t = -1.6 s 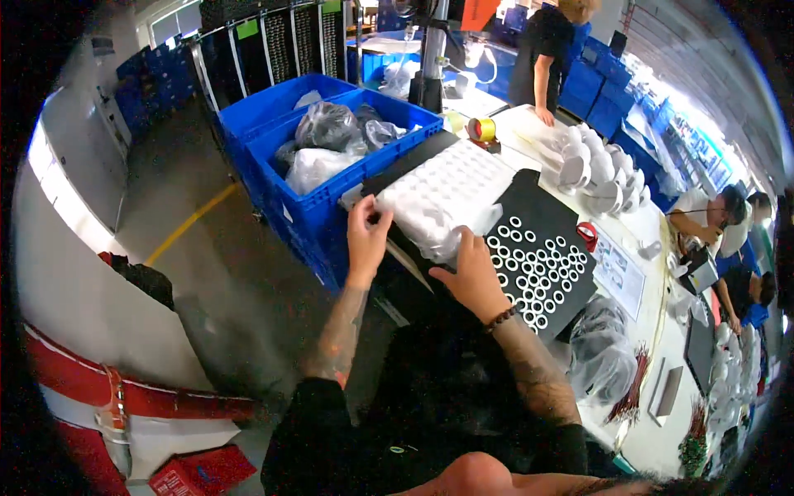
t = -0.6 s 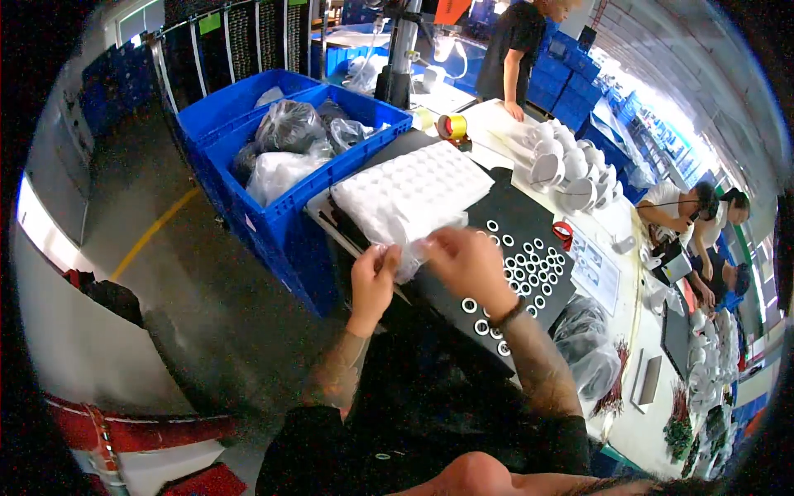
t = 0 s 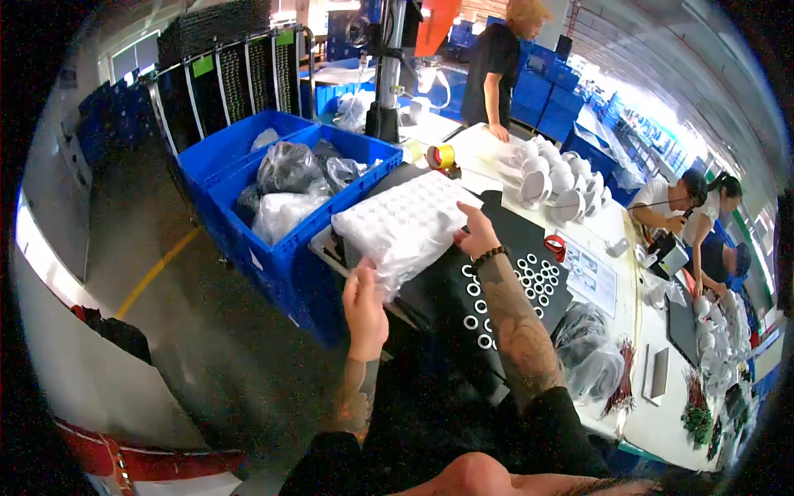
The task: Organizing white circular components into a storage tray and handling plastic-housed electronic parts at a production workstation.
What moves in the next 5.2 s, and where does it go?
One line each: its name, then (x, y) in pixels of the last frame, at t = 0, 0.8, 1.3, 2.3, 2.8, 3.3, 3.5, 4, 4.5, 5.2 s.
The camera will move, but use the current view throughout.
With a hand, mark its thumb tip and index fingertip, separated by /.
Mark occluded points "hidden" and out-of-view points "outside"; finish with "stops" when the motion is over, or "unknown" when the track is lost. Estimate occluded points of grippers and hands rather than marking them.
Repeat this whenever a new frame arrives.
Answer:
white foam tray: (407, 219) (409, 220) (425, 231) (468, 220) stops
clear plastic wrapping bag: (397, 246) (318, 277) (299, 338) (331, 383) (404, 394) (444, 423) (438, 422) (450, 417) (474, 396) (477, 404)
left hand: (369, 267)/(375, 255) (248, 284)/(264, 280) (205, 360)/(222, 329) (287, 374)/(295, 359) (405, 396)/(391, 367) (484, 413)/(482, 408) (471, 404)/(470, 401) (477, 416)/(475, 399) (483, 420)/(486, 414) (510, 412)/(510, 406)
right hand: (467, 197)/(466, 200) (455, 218)/(452, 206) (469, 224)/(465, 208) (389, 414)/(407, 328) (456, 401)/(452, 395) (474, 411)/(477, 408) (481, 413)/(478, 405) (494, 417)/(488, 416) (494, 406)/(487, 405) (505, 409)/(508, 411)

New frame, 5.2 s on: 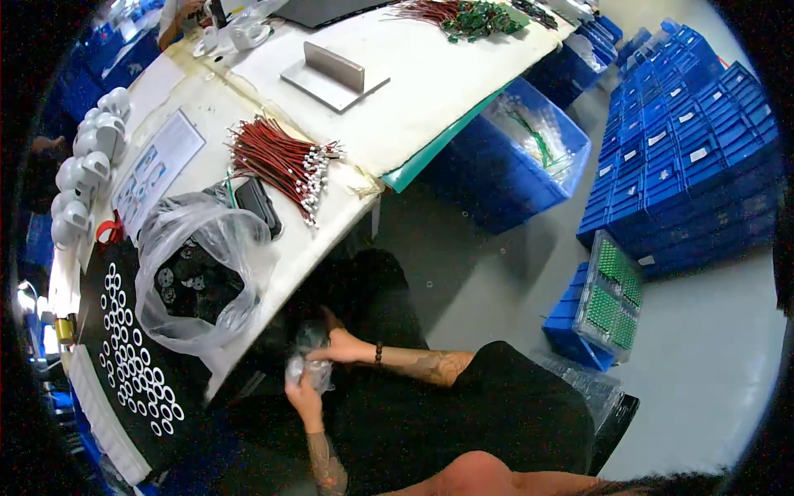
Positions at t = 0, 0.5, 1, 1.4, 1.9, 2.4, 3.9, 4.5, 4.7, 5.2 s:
white foam tray: (105, 419) (105, 419) (105, 419) (105, 419) (105, 419) (119, 462) (132, 494) outside stops
clear plastic wrapping bag: (309, 360) (369, 280) (540, 112) (528, 111) hidden hidden hidden hidden hidden hidden
left hand: (312, 367)/(307, 357) (300, 365)/(299, 352) (295, 380)/(296, 375) (298, 383)/(299, 378) (320, 417)/(320, 410) unknown
right hand: (313, 351)/(322, 335) (393, 277)/(390, 263) (522, 113)/(520, 118) (449, 283)/(446, 279) (513, 259)/(516, 257) (333, 275)/(329, 266) (279, 311)/(263, 294) (281, 447)/(260, 446) (277, 455)/(256, 455) (272, 450)/(251, 447)

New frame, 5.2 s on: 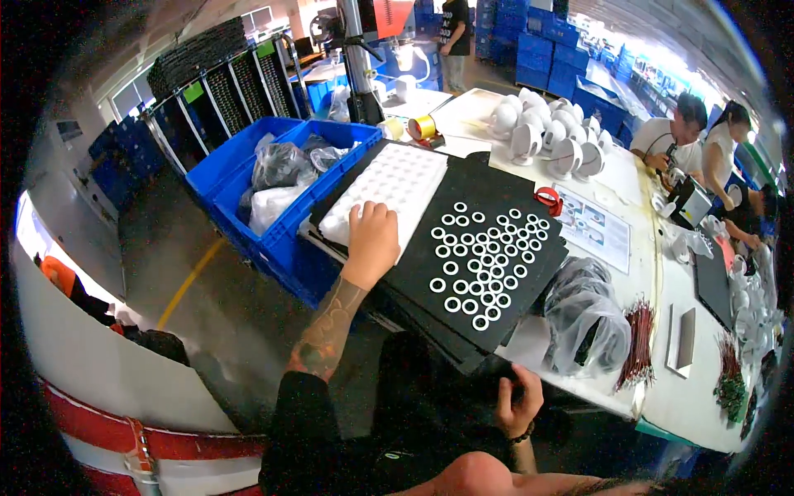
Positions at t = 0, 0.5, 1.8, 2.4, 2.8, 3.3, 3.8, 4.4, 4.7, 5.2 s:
white ring: hidden hidden (455, 329) (418, 270) (421, 268) stops
left hand: (399, 224)/(397, 222) (400, 229)/(397, 226) (451, 316)/(454, 309) (416, 261)/(415, 258) (439, 294)/(433, 274) (397, 239)/(392, 230) (396, 235)/(394, 231) (398, 235)/(396, 231) (398, 231)/(397, 227) (397, 234)/(397, 233)
right hand: (511, 378)/(521, 363) (505, 381)/(514, 365) (478, 340)/(479, 328) (582, 341)/(593, 330) (585, 341)/(592, 332) (587, 341)/(591, 331) (591, 342)/(595, 335) (591, 344)/(595, 337) (594, 344)/(598, 337) (594, 348)/(605, 339)

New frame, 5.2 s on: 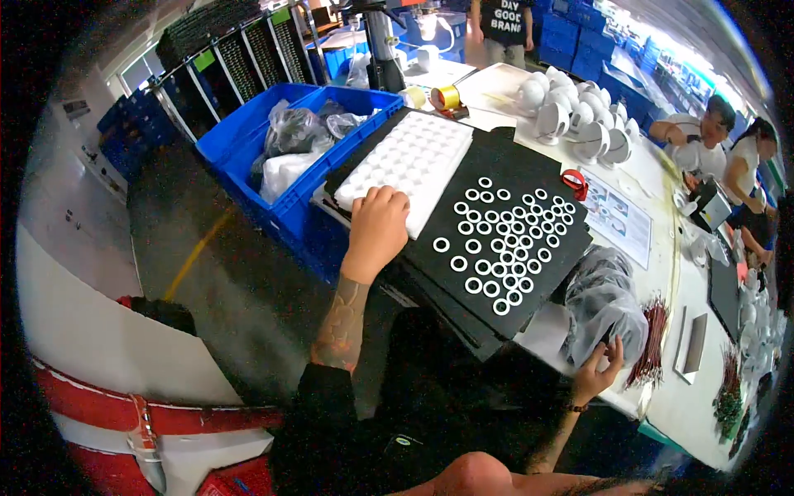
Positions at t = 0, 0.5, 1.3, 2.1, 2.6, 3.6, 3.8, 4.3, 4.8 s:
white ring: hidden (412, 257) (479, 317) (439, 265) (431, 248) (439, 244) stops
left hand: (412, 205)/(412, 204) (410, 259)/(411, 260) (480, 313)/(480, 307) (438, 261)/(438, 252) (428, 256)/(429, 249) (395, 198)/(391, 194) (391, 195)/(386, 194) (403, 197)/(397, 195) (401, 240)/(400, 233)
right hand: (610, 341)/(622, 333) (615, 349)/(623, 344) (490, 331)/(496, 319) (573, 338)/(579, 332) (600, 330)/(612, 320) (612, 335)/(619, 330) (610, 336)/(617, 329) (619, 343)/(625, 337) (609, 359)/(624, 359)

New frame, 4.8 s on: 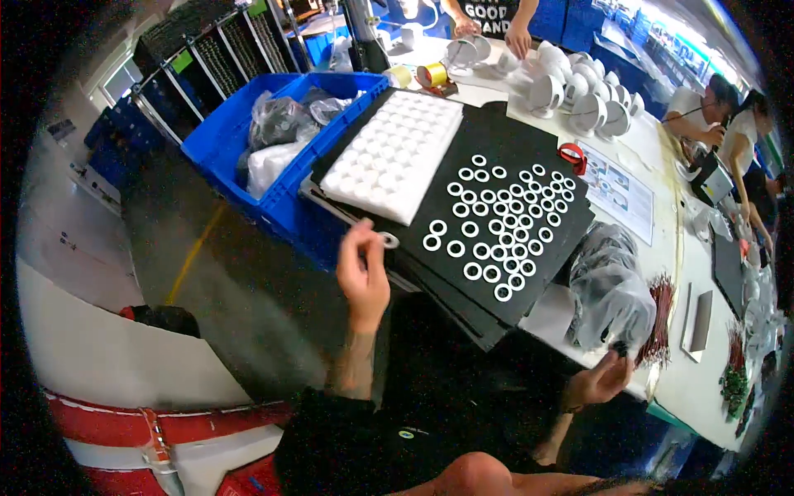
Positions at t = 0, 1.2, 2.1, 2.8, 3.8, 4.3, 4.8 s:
white ring: (388, 241) (475, 315) (482, 314) (441, 262) (438, 253) stops
left hand: (390, 239)/(388, 232) (473, 314)/(479, 307) (481, 322)/(486, 302) (446, 271)/(440, 248) (393, 195)/(383, 184) (364, 187)/(363, 187) (363, 185)/(363, 183)
right hand: (613, 348)/(628, 347) (489, 327)/(493, 313) (498, 318)/(497, 311) (619, 319)/(626, 313) (606, 320)/(616, 313) stops

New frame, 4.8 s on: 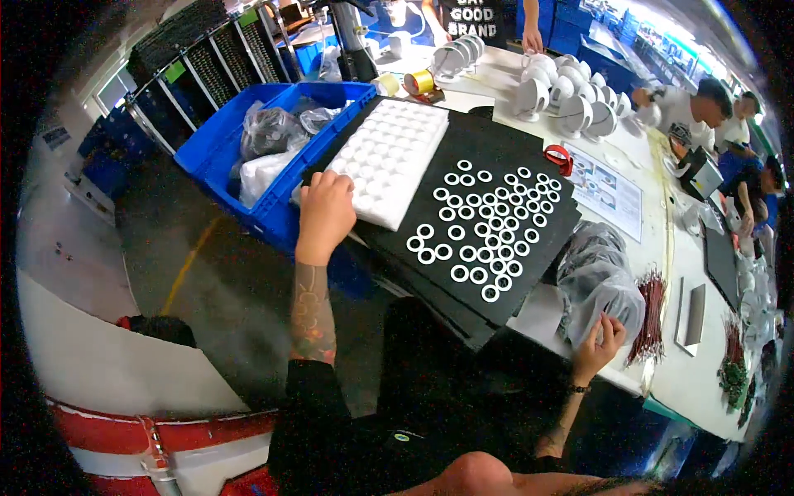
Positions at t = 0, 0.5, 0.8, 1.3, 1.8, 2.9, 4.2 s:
white ring: hidden hidden (356, 230) (476, 326) (471, 326) (427, 258) (415, 249)
left hand: (358, 189)/(358, 188) (355, 192)/(354, 191) (362, 228)/(360, 220) (475, 317)/(479, 309) (472, 314)/(472, 305) (430, 251)/(427, 243) (426, 250)/(418, 237)
right hand: (605, 317)/(608, 309) (609, 317)/(613, 310) (619, 330)/(622, 323) (494, 326)/(499, 310) (485, 333)/(490, 316) (610, 326)/(616, 317) (615, 316)/(617, 312)

